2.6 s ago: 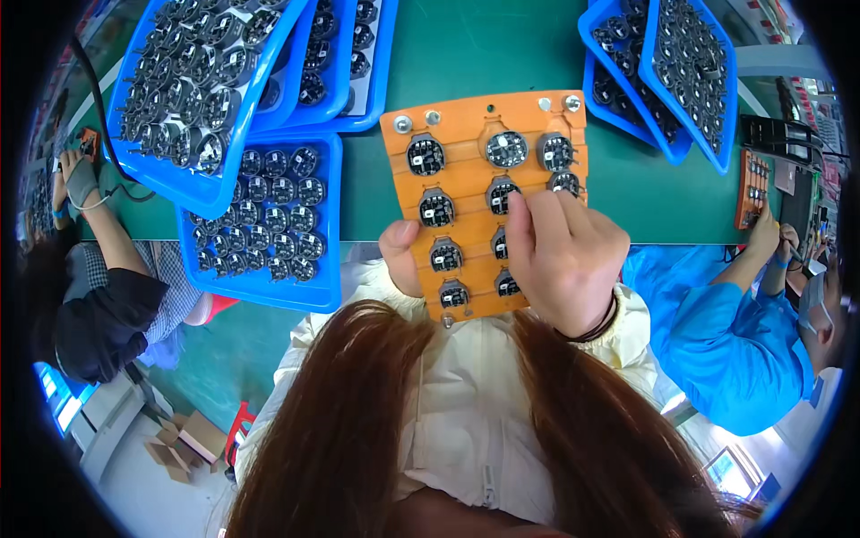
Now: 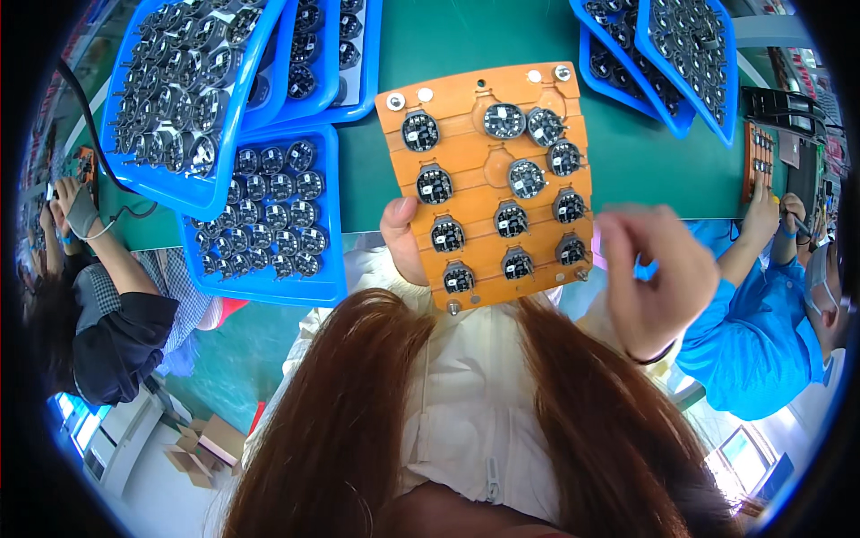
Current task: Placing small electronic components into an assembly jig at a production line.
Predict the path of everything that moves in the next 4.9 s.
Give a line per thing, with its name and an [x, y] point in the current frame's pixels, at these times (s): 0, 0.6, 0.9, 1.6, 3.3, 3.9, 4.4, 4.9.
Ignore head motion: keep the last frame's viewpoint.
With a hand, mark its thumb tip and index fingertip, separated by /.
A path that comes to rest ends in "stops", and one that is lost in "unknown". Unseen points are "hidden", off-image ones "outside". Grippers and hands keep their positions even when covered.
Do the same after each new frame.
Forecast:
orange assembly jig: hidden [455, 240] [434, 255] [420, 243] [452, 206] hidden hidden hidden
round black electronic component: hidden [393, 171] [360, 200] [392, 191] [422, 159] hidden hidden hidden
round black electronic component: hidden [483, 258] [463, 269] [444, 268] [477, 236] [520, 218] hidden hidden
round black electronic component: hidden hidden hidden [490, 255] [528, 220] [557, 213] [576, 209] [565, 204]
round black electronic component: hidden [425, 273] [411, 281] [395, 279] [422, 251] hidden hidden hidden
round black electronic component: hidden [435, 314] [421, 320] [404, 318] [431, 290] hidden hidden hidden
right hand: [599, 222]/[610, 219] [444, 173]/[434, 158] [373, 202]/[407, 199] [411, 238]/[447, 242] [488, 244]/[505, 249] [528, 230]/[550, 242] [589, 217]/[602, 230] [578, 212]/[594, 225]

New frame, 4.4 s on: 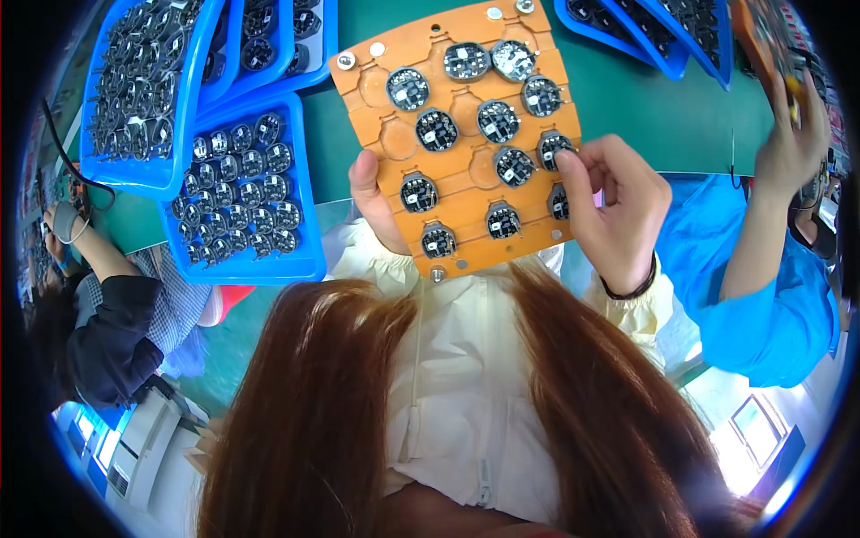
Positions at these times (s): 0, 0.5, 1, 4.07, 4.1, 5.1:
round black electronic component: [555, 151] [538, 141] hidden [541, 155] [541, 154] [531, 154]
right hand: [572, 160]/[590, 175] [555, 152]/[577, 167] [575, 194]/[594, 214] [562, 94]/[594, 123] [566, 94]/[600, 125] [606, 158]/[609, 177]

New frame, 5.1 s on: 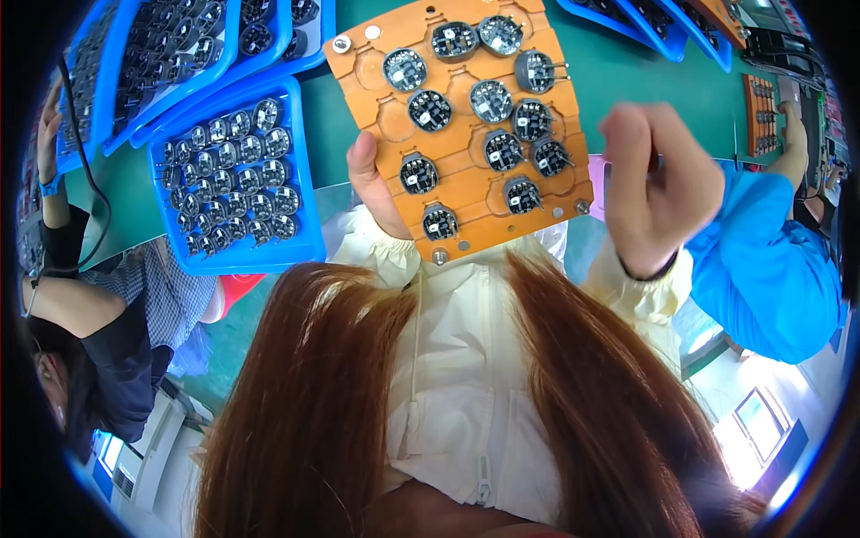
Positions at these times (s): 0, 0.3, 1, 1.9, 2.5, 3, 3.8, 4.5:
orange assembly jig: [464, 128] [462, 129] [442, 142] [445, 145] [447, 146] [350, 218] [236, 321] [86, 292]
round black electronic component: [404, 70] [400, 73] [367, 104] [370, 104] [373, 105] hidden hidden hidden
round black electronic component: [503, 149] [497, 154] [453, 179] [455, 179] [457, 180] hidden hidden hidden
round black electronic component: [532, 120] [526, 124] [477, 151] [479, 153] [480, 154] hidden hidden hidden
round black electronic component: [418, 175] [414, 180] [379, 205] [403, 191] [420, 181] hidden hidden hidden
round black electronic component: [439, 223] [432, 226] hidden [402, 240] [431, 217] hidden hidden hidden
left hand: [367, 122]/[432, 67] [362, 135]/[422, 84] [317, 175]/[366, 119] unknown
right hand: [608, 112]/[613, 134] [444, 255]/[473, 251] [387, 209]/[415, 231] [411, 248]/[437, 246] [461, 265]/[490, 265] [681, 237]/[661, 226] [623, 376]/[583, 368] [413, 430]/[390, 405]

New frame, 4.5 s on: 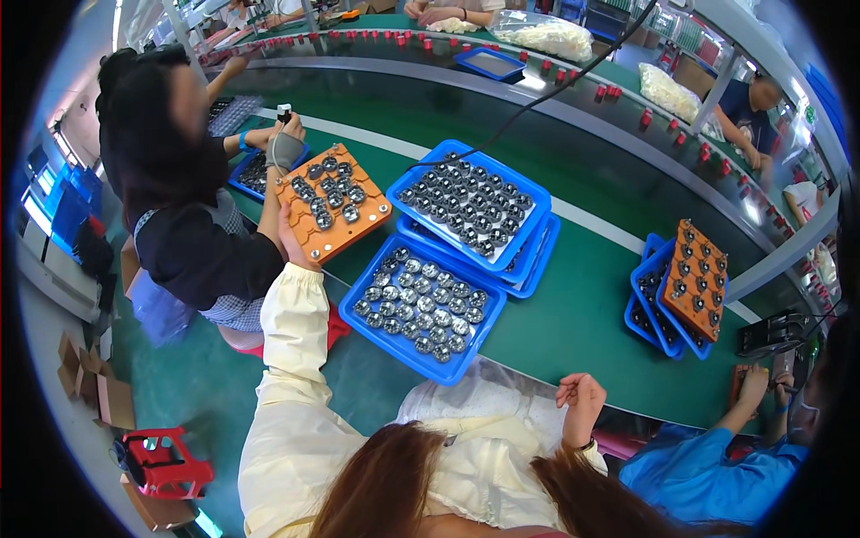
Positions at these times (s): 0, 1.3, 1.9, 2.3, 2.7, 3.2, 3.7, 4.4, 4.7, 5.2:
orange assembly jig: [332, 202] [362, 148] [360, 159] [369, 160] stops
orange assembly jig: [696, 280] [696, 280] [696, 280] [696, 280] [696, 280] [696, 274] [695, 276] [707, 292] [716, 293] [620, 335]
left hand: [287, 202]/[308, 187] [321, 143]/[339, 134] [321, 150]/[334, 155] [340, 154]/[361, 150] [543, 385]/[546, 384] [591, 377]/[587, 384] [573, 353]/[576, 360] [563, 372]/[568, 380] [570, 357]/[576, 362] [566, 432]/[597, 351]
right hand: [590, 374]/[564, 383] [593, 356]/[570, 366] [599, 365]/[573, 374] [622, 372]/[605, 381] [722, 334]/[726, 328] [722, 306]/[721, 301] [719, 300]/[713, 305] [740, 322]/[732, 309] [741, 344]/[738, 322] [653, 383]/[645, 356]

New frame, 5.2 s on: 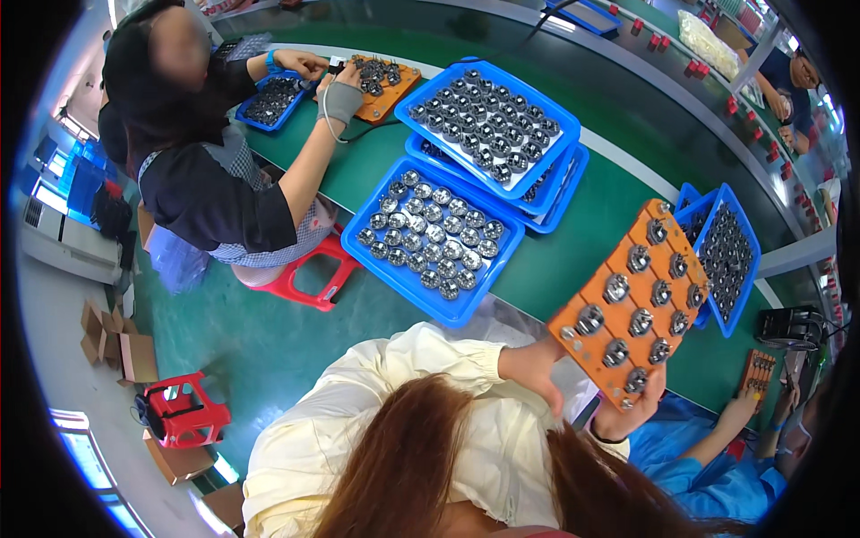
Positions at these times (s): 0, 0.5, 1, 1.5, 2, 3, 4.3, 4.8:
orange assembly jig: [634, 304] [594, 317] [589, 301] [588, 297] [593, 293] [614, 268] [618, 272] [621, 270]
left hand: [548, 417]/[602, 323] [542, 304]/[587, 295] [537, 256]/[582, 256] [536, 244]/[584, 251] [546, 233]/[595, 242] [586, 224]/[616, 224] [602, 233]/[638, 237] [625, 239]/[640, 246]
right hand: [661, 376]/[658, 339] [574, 383]/[592, 342] [675, 336]/[658, 298] [668, 316]/[654, 285] [676, 311]/[656, 279] [690, 275]/[673, 254] [628, 329]/[652, 315] [668, 299]/[679, 288]

